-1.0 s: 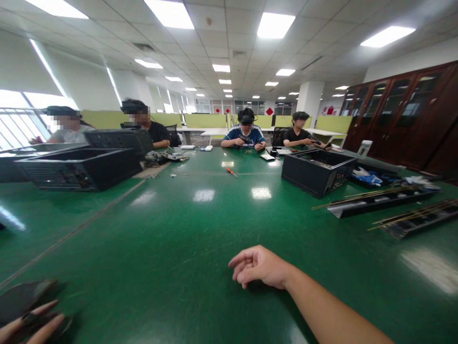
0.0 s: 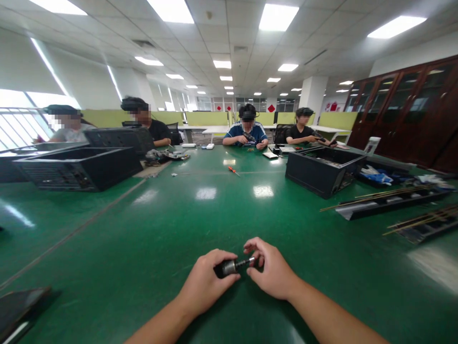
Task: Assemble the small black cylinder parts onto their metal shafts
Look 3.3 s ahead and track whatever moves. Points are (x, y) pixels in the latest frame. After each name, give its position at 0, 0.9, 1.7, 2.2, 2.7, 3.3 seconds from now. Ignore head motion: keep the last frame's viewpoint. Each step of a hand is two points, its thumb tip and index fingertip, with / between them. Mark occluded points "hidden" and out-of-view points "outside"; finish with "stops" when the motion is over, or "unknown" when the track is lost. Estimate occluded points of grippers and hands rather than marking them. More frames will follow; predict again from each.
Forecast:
black and silver cylinder with metal shaft: (228, 269) (227, 261) (226, 262) (225, 261) (225, 259) (223, 257)
small dark coil spring: (242, 264) (243, 263) (242, 261) (244, 259) (249, 257) (251, 253)
left hand: (234, 276)/(237, 261) (233, 271)/(234, 259) (233, 271)/(234, 256) (233, 269)/(233, 254) (232, 266)/(232, 253) (230, 264)/(230, 250)
right hand: (251, 272)/(244, 251) (242, 273)/(238, 264) (243, 268)/(241, 262) (245, 265)/(243, 260) (246, 262)/(245, 257) (248, 258)/(248, 253)

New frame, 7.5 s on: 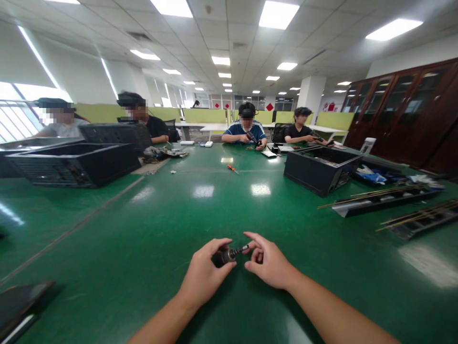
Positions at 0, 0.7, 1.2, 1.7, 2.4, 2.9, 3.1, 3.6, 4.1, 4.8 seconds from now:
small dark coil spring: (238, 251) (245, 256) (244, 259) (245, 258) (245, 259) (245, 258) (245, 259) (246, 256) (252, 254) (256, 249)
left hand: (231, 262)/(233, 244) (236, 263)/(240, 252) (236, 265)/(240, 253) (236, 266)/(240, 254) (235, 267)/(240, 254) (235, 266)/(239, 255) (234, 267)/(239, 254) (234, 265)/(238, 252) (233, 264)/(237, 250) (232, 262)/(235, 249)
right hand: (246, 267)/(243, 234) (244, 265)/(241, 257) (243, 257)/(243, 266) (244, 262)/(241, 261) (245, 263)/(242, 263) (245, 262)/(241, 262) (245, 262)/(241, 262) (247, 260)/(244, 260) (250, 257)/(246, 255) (255, 253)/(253, 252)

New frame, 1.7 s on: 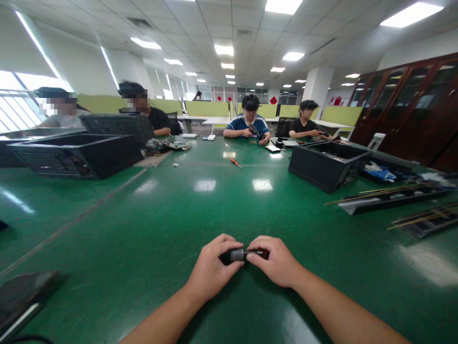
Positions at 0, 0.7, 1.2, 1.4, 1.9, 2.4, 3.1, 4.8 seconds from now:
black and silver cylinder with metal shaft: (237, 255) (237, 256) (236, 256) (236, 256) (235, 254) (234, 253) (233, 250) (47, 331)
small dark coil spring: (250, 253) (250, 254) (249, 253) (250, 254) (250, 251) (257, 249) (261, 244) (243, 265)
left hand: (240, 261)/(245, 249) (239, 261)/(244, 249) (239, 261)/(243, 250) (238, 262)/(243, 249) (238, 260)/(243, 247) (238, 258)/(241, 244) (237, 257)/(240, 244) (193, 305)/(197, 266)
right hand: (248, 257)/(245, 256) (249, 258)/(246, 258) (250, 257)/(246, 257) (250, 257)/(246, 257) (252, 255)/(248, 255) (254, 252)/(251, 250) (260, 249)/(258, 248) (245, 267)/(237, 269)

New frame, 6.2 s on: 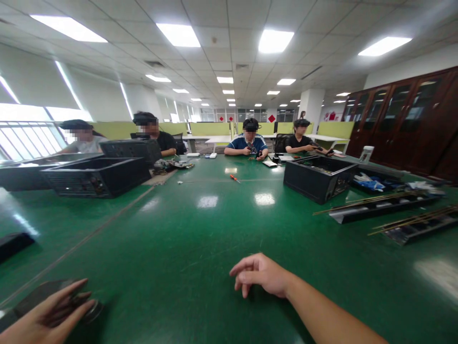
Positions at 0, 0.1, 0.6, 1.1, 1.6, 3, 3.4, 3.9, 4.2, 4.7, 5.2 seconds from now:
black and silver cylinder with metal shaft: (150, 286) (159, 283) (192, 270) (236, 262) (237, 259) (238, 259) (237, 259) (236, 257) (236, 255) (235, 254) (233, 253)
small dark coil spring: hidden hidden (193, 264) (247, 258) (248, 258) (250, 258) (251, 257) (253, 256) (256, 254) (257, 252) (257, 249)
right hand: (237, 280)/(231, 277) (237, 280)/(230, 276) (244, 273)/(237, 254) (256, 272)/(245, 251) (247, 269)/(245, 257) (248, 264)/(247, 261) (249, 263)/(248, 260) (251, 262)/(250, 258) (252, 260)/(252, 257) (253, 258)/(254, 254) (255, 256)/(256, 253)

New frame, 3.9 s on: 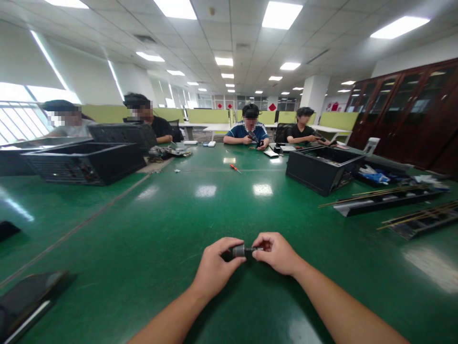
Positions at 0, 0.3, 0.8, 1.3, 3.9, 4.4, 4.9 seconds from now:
black and silver cylinder with metal shaft: (238, 251) (238, 249) (237, 248) (234, 247) (78, 315) (78, 315) (174, 278)
right hand: (253, 256)/(253, 252) (255, 254)/(255, 250) (256, 251)/(257, 248) (257, 250)/(258, 247) (253, 234)/(246, 249) (250, 243)/(245, 250) (250, 251)/(243, 237)

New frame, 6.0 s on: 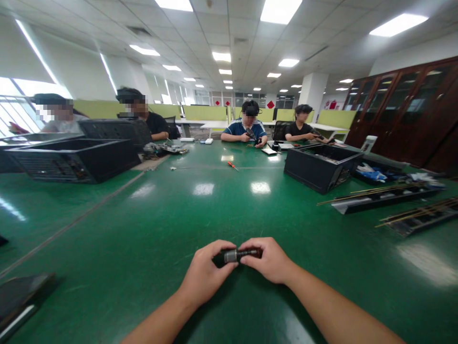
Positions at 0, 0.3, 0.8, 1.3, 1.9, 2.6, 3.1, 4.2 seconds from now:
black and silver cylinder with metal shaft: (230, 256) (230, 256) (230, 257) (229, 255) (229, 253) (226, 252) (225, 252) (199, 236)
small dark coil spring: (244, 253) (245, 253) (245, 254) (244, 252) (246, 250) (247, 248) (251, 246) (254, 241)
left hand: (234, 262)/(236, 251) (233, 262)/(235, 250) (232, 261)/(235, 250) (231, 261)/(234, 249) (231, 259)/(233, 247) (229, 257)/(230, 245) (229, 257)/(230, 245) (208, 231)/(202, 226)
right hand: (243, 261)/(237, 254) (243, 259)/(237, 255) (244, 260)/(237, 256) (244, 258)/(239, 255) (245, 256)/(240, 253) (247, 255)/(243, 246) (249, 254)/(244, 245) (252, 247)/(248, 241)

